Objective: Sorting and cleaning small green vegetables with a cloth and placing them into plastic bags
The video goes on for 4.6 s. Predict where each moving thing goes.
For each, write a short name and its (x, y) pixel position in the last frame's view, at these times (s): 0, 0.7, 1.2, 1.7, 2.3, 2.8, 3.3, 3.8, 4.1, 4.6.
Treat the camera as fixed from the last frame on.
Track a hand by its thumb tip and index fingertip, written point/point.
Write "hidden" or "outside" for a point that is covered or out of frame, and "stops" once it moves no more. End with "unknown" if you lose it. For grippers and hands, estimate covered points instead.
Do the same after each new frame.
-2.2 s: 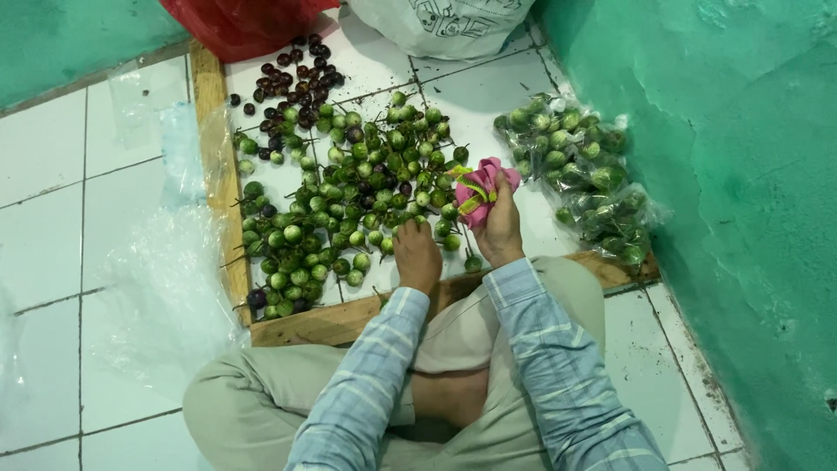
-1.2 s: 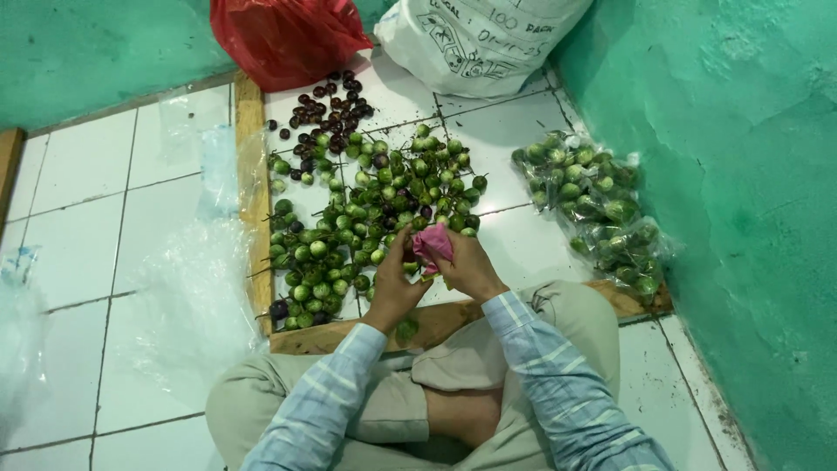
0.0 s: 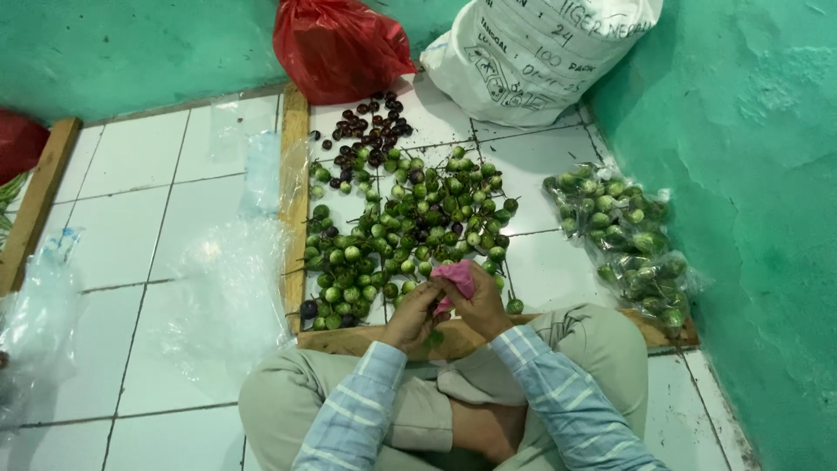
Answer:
pink cloth with yellow trim: (452, 280) (451, 280) (430, 287) (446, 275) (455, 270) (447, 275) (457, 275) (432, 298) (437, 294) (455, 277)
small pale green round eggplant: (439, 292) (436, 290) (426, 297) (431, 290) (432, 284) (438, 295) (443, 296) (425, 309) (429, 306) (452, 313)
left hand: (444, 282)/(446, 284) (446, 295)/(443, 290) (432, 289)/(433, 291) (440, 304)/(443, 291) (430, 279)/(429, 278) (432, 280)/(434, 279) (452, 303)/(454, 300) (425, 281)/(429, 283) (429, 289)/(433, 288) (455, 311)/(461, 305)
right hand: (438, 276)/(440, 269) (435, 287)/(437, 283) (420, 298)/(436, 279) (430, 300)/(439, 278) (444, 269)/(443, 261) (427, 274)/(426, 266) (445, 293)/(451, 285) (419, 309)/(425, 285) (434, 296)/(442, 302) (446, 290)/(449, 284)

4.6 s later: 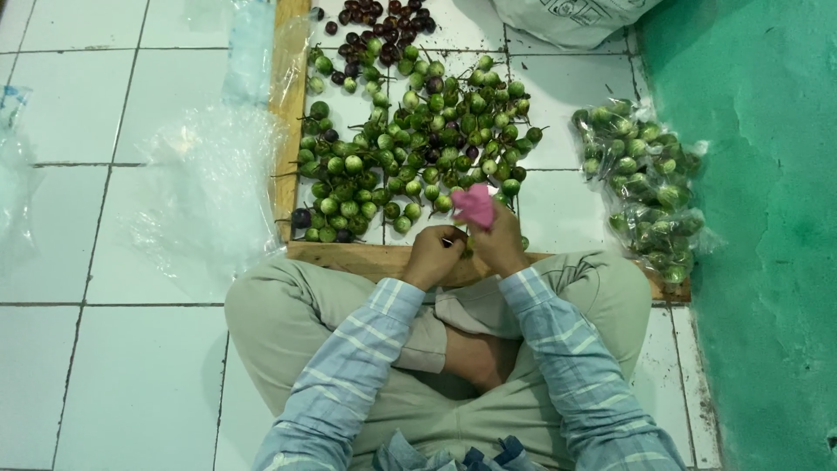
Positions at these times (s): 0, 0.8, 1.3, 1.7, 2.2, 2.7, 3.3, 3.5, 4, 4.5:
pink cloth with yellow trim: (473, 207) (530, 181) (566, 173) (576, 171) (564, 170) (569, 168) (552, 172) (531, 173) (493, 193) (506, 186)
small pale green round eggplant: (459, 245) hidden hidden (458, 265) stops
small green round eggplant: hidden hidden hidden hidden (448, 204) (448, 204) (451, 203) (463, 192) (475, 196) (462, 182)
left hand: (463, 243)/(468, 238) (456, 257)/(453, 258) (458, 256)/(452, 251) (454, 223)/(447, 218) (396, 203)/(392, 199) (445, 211)/(442, 196) (455, 212)/(445, 199) (467, 199)/(460, 179) (487, 218)/(480, 155) (451, 180)/(458, 180)
right hand: (462, 219)/(465, 213) (514, 179)/(519, 176) (557, 170)/(557, 176) (564, 162)/(565, 170) (567, 160)/(560, 169) (580, 157)/(560, 167) (574, 160)/(537, 173) (533, 154)/(507, 187) (484, 192)/(479, 199) (518, 173)/(496, 186)

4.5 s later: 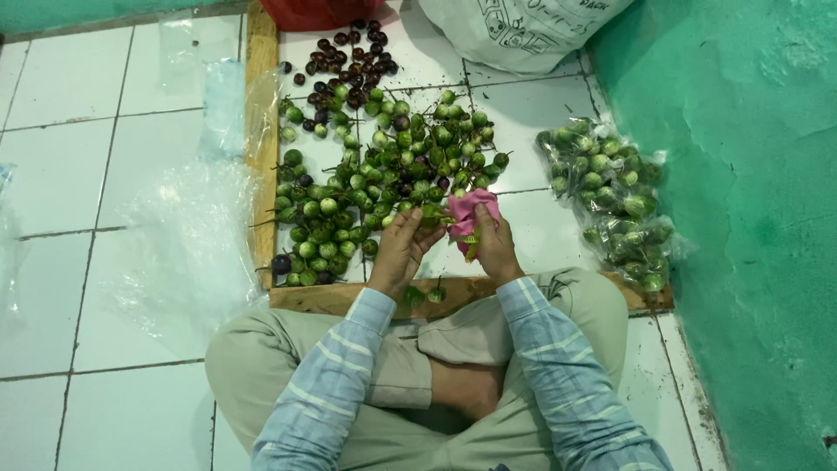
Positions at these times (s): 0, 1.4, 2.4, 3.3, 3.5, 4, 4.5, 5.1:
pink cloth with yellow trim: (471, 215) (456, 232) (457, 229) (445, 239) (463, 227) (474, 221) (455, 231) (436, 241)
small green round eggplant: (430, 215) (439, 232) hidden hidden (446, 232) (434, 234) (438, 240) (412, 256)
left hand: (419, 214)/(426, 213) (434, 228)/(438, 225) (433, 225)/(436, 218) (432, 227)/(437, 227) (437, 230)/(438, 226) (444, 245)/(431, 215) (450, 246)/(447, 223) (421, 233)/(426, 237)
right hand: (480, 201)/(462, 215) (441, 234)/(439, 231) (460, 221)/(447, 218) (437, 241)/(440, 233) (461, 222)/(458, 227) (456, 217)/(456, 209) (442, 225)/(443, 240) (424, 255)/(427, 223)

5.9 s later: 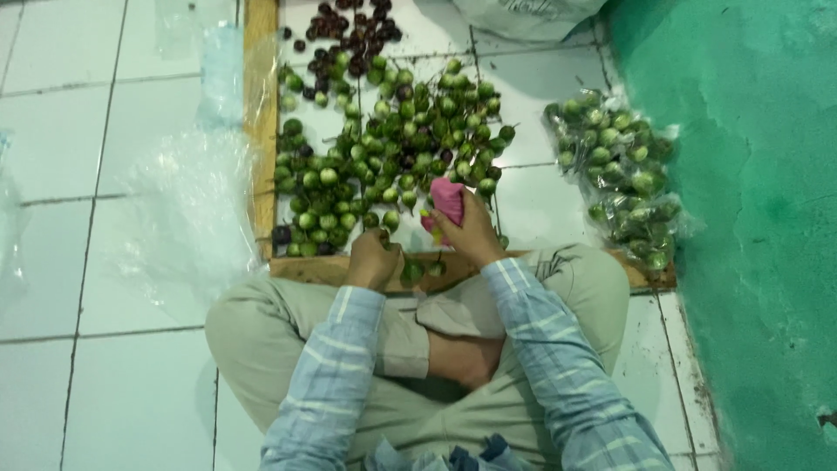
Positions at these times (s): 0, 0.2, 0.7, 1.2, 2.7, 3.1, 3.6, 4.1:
pink cloth with yellow trim: (445, 205) (433, 215) (433, 215) (430, 217) (432, 226) stops
small green round eggplant: (387, 243) (388, 247) (390, 258) (393, 270) hidden hidden (391, 266) (391, 266)
small clear plastic bag: hidden hidden hidden hidden (187, 293) (188, 271) (273, 183) (388, 174)
left hand: (399, 244)/(389, 237) (397, 261)/(386, 254) (399, 261)/(387, 263) (379, 254)/(370, 259) (167, 304)/(167, 303) (161, 290)/(162, 284) (256, 202)/(245, 181) (392, 194)/(393, 189)
right hand: (430, 214)/(455, 190) (433, 235)/(457, 200) (431, 239)/(451, 209) (429, 232)/(439, 203) (166, 274)/(190, 274) (187, 240)/(200, 195) (306, 180)/(304, 171) (413, 193)/(409, 188)

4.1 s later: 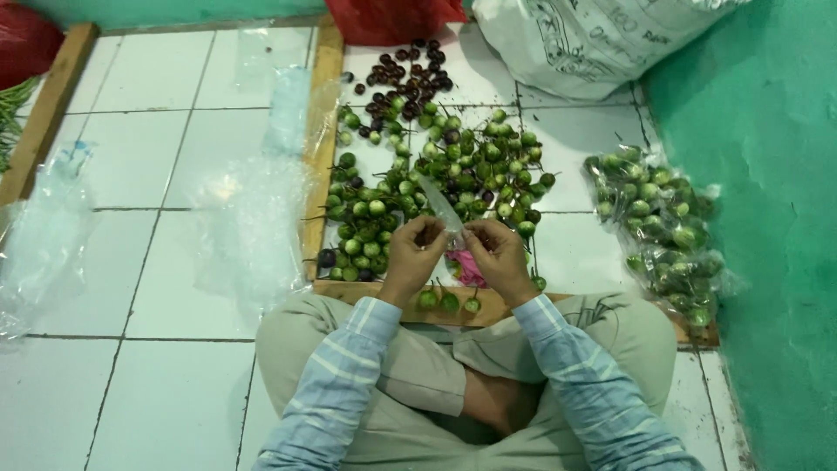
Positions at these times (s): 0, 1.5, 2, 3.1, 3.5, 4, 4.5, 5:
larger striped green round eggplant: (449, 302) (449, 302) (446, 299) (472, 241) (480, 244) (467, 241) hidden hidden
small clear plastic bag: (442, 213) (451, 227) (442, 223) (456, 243) (458, 242) (460, 245) (465, 243) (466, 246)
left hand: (443, 232)/(444, 228) (432, 225)/(435, 227) (415, 220)/(417, 219) (439, 234)/(446, 225) (438, 237)/(443, 230) (449, 234)/(458, 229) (468, 245)/(480, 239) (456, 238)/(463, 230)
right hand: (464, 233)/(461, 228) (455, 248)/(469, 233) (454, 306)/(452, 289) (464, 253)/(465, 229) (474, 252)/(470, 237) (475, 245)/(466, 220) (474, 253)/(481, 245) (479, 240)/(488, 236)

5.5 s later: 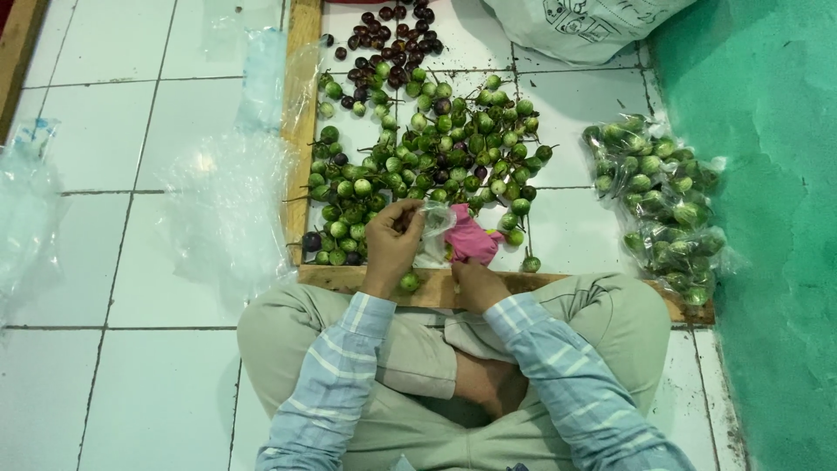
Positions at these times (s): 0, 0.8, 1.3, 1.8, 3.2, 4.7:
small pale green round eggplant: (462, 268) (455, 229) (453, 231) (442, 256) hidden hidden
small green round eggplant: (409, 281) hidden hidden (411, 286) (448, 240) hidden
small clear plastic bag: (435, 229) (451, 241) (450, 248) (440, 237) (446, 248) (435, 270)
left hand: (420, 211)/(424, 204) (442, 218)/(447, 214) (446, 223)/(449, 218) (422, 211)/(429, 208) (444, 227)/(449, 223) (433, 276)/(423, 228)
right hand: (454, 300)/(457, 281) (451, 234)/(453, 212) (449, 244)/(461, 239) (422, 300)/(423, 293) (446, 238)/(450, 230) (440, 268)/(454, 285)

